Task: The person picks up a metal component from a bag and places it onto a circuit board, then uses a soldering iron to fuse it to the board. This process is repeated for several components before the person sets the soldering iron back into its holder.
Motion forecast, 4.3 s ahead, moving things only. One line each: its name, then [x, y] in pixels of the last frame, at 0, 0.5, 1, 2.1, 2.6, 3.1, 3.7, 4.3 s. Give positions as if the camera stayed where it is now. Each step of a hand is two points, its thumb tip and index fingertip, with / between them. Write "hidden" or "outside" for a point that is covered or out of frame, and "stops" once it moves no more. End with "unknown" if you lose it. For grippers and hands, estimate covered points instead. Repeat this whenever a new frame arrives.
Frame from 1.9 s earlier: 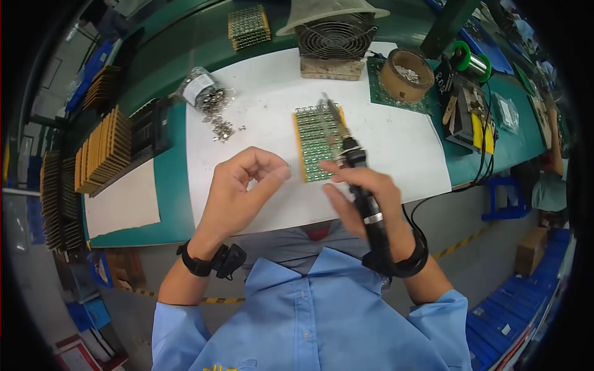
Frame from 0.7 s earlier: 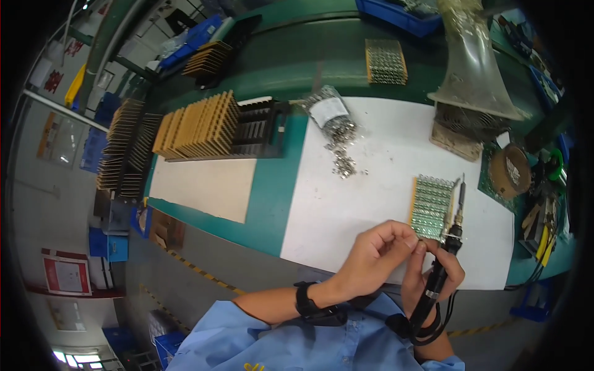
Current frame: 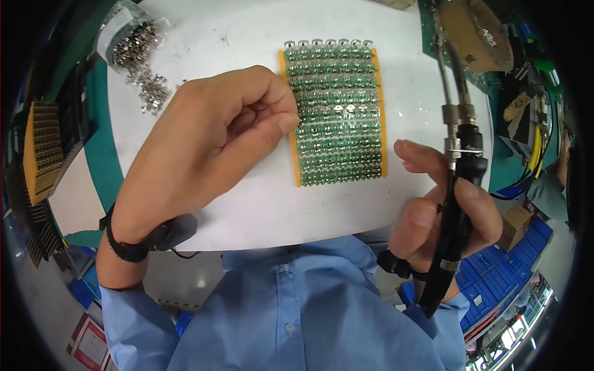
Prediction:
black soldering iron: [469, 172] [463, 169] [465, 171] [400, 202] [397, 205] [414, 198] [414, 204] [436, 200]
small metal clip: [299, 119] [302, 119] [303, 119] [331, 131] [326, 132] [344, 126] [345, 135] hidden
left hand: [282, 123]/[271, 120] [285, 128]/[277, 122] [292, 123]/[286, 119] [278, 107]/[267, 110] [275, 111]/[263, 115] [302, 109]/[286, 113] [323, 117]/[306, 120] [338, 119]/[319, 122]
right hand: [403, 194]/[449, 160] [414, 206]/[453, 152] [444, 242]/[489, 170] [399, 294]/[409, 205] [405, 294]/[411, 205] [417, 290]/[428, 201] [412, 287]/[426, 209] [427, 281]/[446, 205]

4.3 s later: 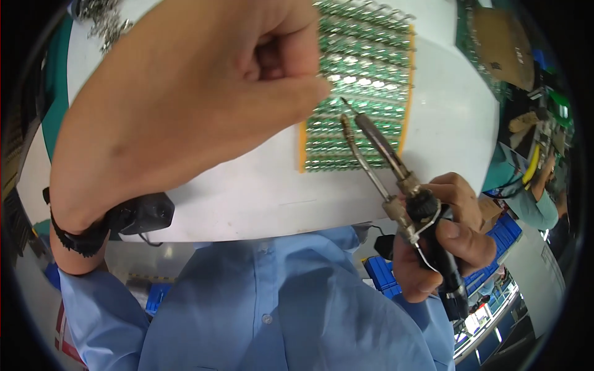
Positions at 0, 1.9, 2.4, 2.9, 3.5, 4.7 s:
black soldering iron: [425, 211] [366, 228] [359, 225] [386, 237] [444, 212] [428, 155]
right hand: [402, 302]/[437, 221] [356, 346]/[384, 247] [351, 344]/[374, 246] [366, 351]/[404, 258] [415, 326]/[470, 227] [401, 168]/[444, 129]

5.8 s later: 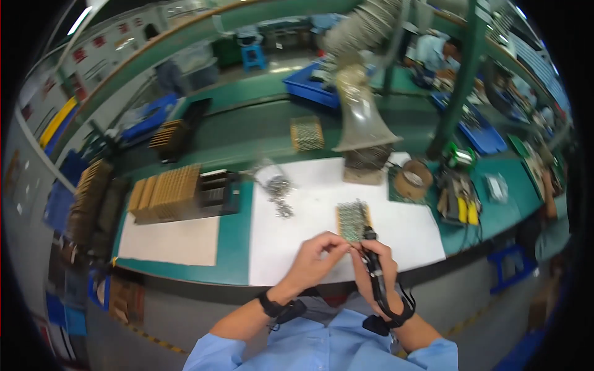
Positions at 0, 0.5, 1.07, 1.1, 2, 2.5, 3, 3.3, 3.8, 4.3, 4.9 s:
black soldering iron: [371, 250] [374, 252] [398, 228] [398, 228] [376, 246] [376, 247] [378, 247] [377, 246] [378, 246] [382, 247] [383, 250]
small metal clip: [351, 245] [352, 249] [349, 229] [349, 229] [351, 235] hidden hidden hidden [349, 234] stops
left hand: [347, 249]/[349, 247] [347, 250]/[347, 249] [344, 230]/[342, 230] [344, 231]/[341, 231] [339, 234]/[338, 230] [340, 235]/[338, 230] [324, 234]/[323, 228] [314, 238]/[313, 232] [336, 248]/[337, 239] [332, 249]/[334, 238] [346, 248]/[348, 236]
right hand: [353, 252]/[365, 243] [354, 256]/[368, 246] [386, 252]/[402, 228] [390, 252]/[403, 228] [382, 271]/[377, 240] [381, 271]/[376, 242] [383, 270]/[379, 242] [384, 270]/[378, 243] [384, 267]/[379, 244] [387, 269]/[383, 243] [389, 269]/[386, 245]

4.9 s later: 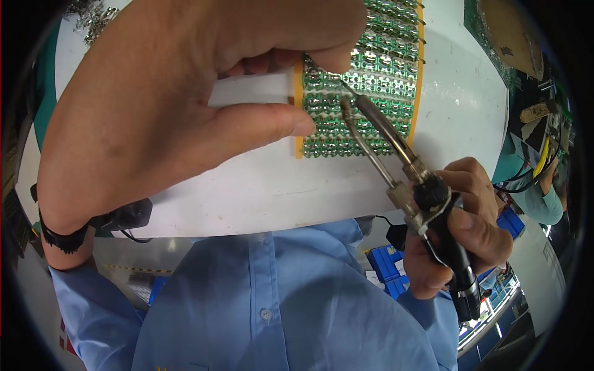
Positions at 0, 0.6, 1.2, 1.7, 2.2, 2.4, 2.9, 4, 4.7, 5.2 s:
black soldering iron: [434, 201] [535, 141] [534, 143] [533, 130] [533, 141] [530, 137] [532, 157] [475, 199] [478, 187] [523, 158]
small metal clip: hidden hidden hidden hidden hidden hidden [216, 17] [415, 188] [411, 166] [372, 43]
left hand: [300, 127]/[316, 77] [279, 131]/[310, 77] [284, 111]/[325, 44] [82, 42]/[84, 24] [88, 24]/[91, 11] [94, 14]/[97, 0] [195, 26]/[183, 26] [380, 205]/[381, 184] [399, 153]/[380, 134] [355, 39]/[345, 41]
right hand: [423, 300]/[458, 211] [532, 129]/[544, 116] [540, 198]/[547, 141] [537, 159]/[545, 120] [536, 131]/[543, 105] [534, 131]/[541, 106] [518, 164]/[542, 131] [398, 206]/[455, 225] [398, 219]/[476, 188] [490, 214]/[522, 156]

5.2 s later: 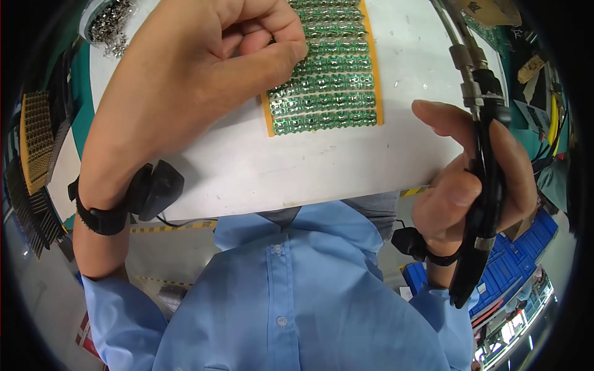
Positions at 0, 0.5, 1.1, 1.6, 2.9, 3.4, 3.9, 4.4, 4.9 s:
black soldering iron: [488, 109] [478, 112] [414, 186] [393, 165] [422, 169] [412, 168] [448, 178] [463, 155] [464, 146]
small metal clip: [306, 52] [305, 54] [322, 82] hidden [312, 68] [310, 73] [314, 69] hidden hidden
left hand: [289, 54]/[283, 58] [289, 62]/[289, 55] [281, 48]/[286, 35] [281, 50]/[292, 31] [292, 107]/[321, 62] [284, 111]/[299, 63] [283, 113]/[303, 65] [271, 106]/[288, 62] [128, 60]/[128, 52]
right hand: [456, 186]/[492, 111] [457, 216]/[494, 100] [393, 296]/[428, 182] [377, 290]/[410, 162] [408, 301]/[427, 179] [404, 291]/[427, 173] [442, 300]/[477, 188] [454, 254]/[493, 156] [449, 213]/[482, 130]

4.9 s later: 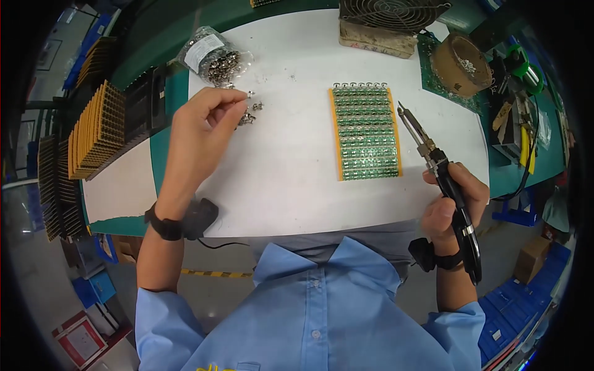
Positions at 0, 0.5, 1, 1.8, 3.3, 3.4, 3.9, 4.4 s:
black soldering iron: [444, 174] [442, 178] [438, 176] [403, 195] [424, 198] [428, 201] [447, 176] [454, 186]
small metal clip: hidden hidden [252, 95] [371, 179] [383, 192] [385, 197] [360, 158] [367, 141]
left hand: [243, 107]/[240, 100] [253, 100]/[249, 98] [244, 103]/[243, 99] [359, 178]/[361, 186] [368, 198]/[365, 191] [367, 204]/[367, 194] [356, 160]/[351, 159] [359, 140]/[355, 140]
right hand: [441, 209]/[456, 165] [432, 201]/[449, 166] [428, 197]/[445, 164] [376, 202]/[401, 182] [384, 204]/[419, 190] [387, 209]/[425, 194] [419, 193]/[445, 167] [453, 240]/[465, 182]

